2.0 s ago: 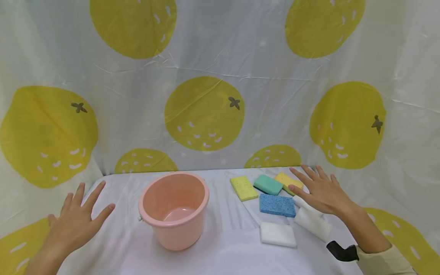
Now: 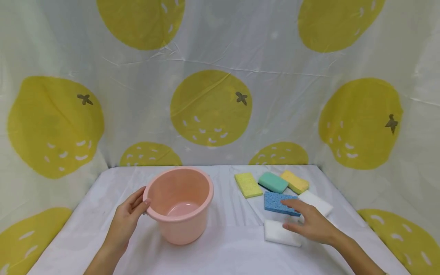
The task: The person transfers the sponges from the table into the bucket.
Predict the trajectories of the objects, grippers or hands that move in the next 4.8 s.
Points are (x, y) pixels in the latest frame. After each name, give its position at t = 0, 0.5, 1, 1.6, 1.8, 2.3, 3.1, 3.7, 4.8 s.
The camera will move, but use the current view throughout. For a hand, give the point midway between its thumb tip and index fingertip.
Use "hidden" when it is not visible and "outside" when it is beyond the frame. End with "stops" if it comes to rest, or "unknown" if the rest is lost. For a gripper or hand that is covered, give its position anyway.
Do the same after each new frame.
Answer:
white sponge: (282, 233) (282, 233) (282, 230) (281, 224) (278, 218) (270, 206) (257, 188) (243, 176) (197, 171)
right hand: (287, 215) (286, 233) (286, 232) (285, 224) (282, 218) (275, 206) (263, 190) (248, 179) (204, 173)

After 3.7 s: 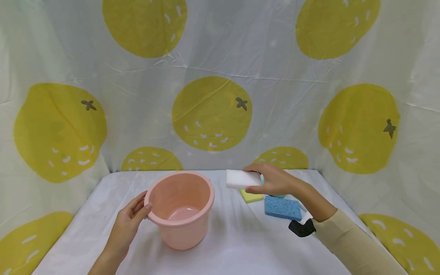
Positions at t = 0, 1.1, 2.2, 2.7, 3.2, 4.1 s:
white sponge: (243, 180) (198, 175) (181, 192) (184, 215) stops
right hand: (248, 182) (205, 177) (187, 180) (193, 179) (209, 177) (242, 177)

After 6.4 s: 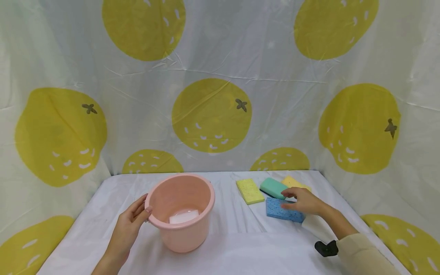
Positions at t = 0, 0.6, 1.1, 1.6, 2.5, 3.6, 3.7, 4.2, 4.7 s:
blue sponge: (285, 210) (285, 210) (284, 210) (282, 208) (276, 197) (259, 185) (256, 184) (241, 179) (223, 176)
right hand: (286, 202) (286, 209) (285, 211) (284, 209) (278, 197) (261, 186) (259, 185) (244, 179) (225, 178)

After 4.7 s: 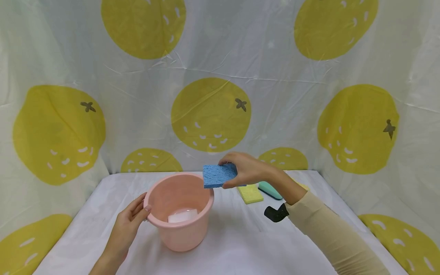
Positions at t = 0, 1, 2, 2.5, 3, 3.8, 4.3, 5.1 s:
blue sponge: (222, 176) (189, 181) (185, 205) (188, 209) stops
right hand: (224, 177) (192, 182) (184, 181) (191, 180) (205, 178) (228, 177) (243, 181) (264, 187)

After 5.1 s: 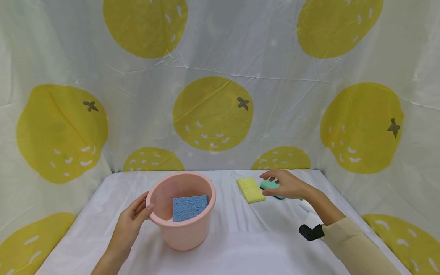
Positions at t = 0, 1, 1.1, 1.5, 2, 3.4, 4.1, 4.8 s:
right hand: (266, 186) (287, 192) (290, 194) (297, 201) (311, 209) (317, 224) (317, 219) (310, 211)

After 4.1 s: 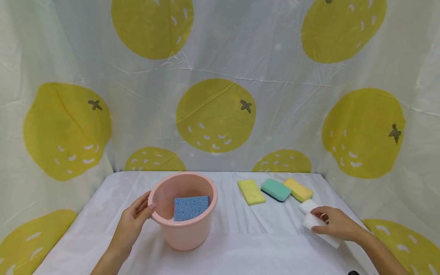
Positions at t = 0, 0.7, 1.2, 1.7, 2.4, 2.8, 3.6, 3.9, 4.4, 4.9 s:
white sponge: (322, 230) (317, 217) (306, 207) (289, 196) (270, 187) (257, 181) (224, 179) (211, 181) (193, 188) (186, 193)
right hand: (317, 223) (311, 214) (300, 204) (284, 194) (263, 185) (251, 180) (217, 179) (206, 182) (188, 188) (180, 195)

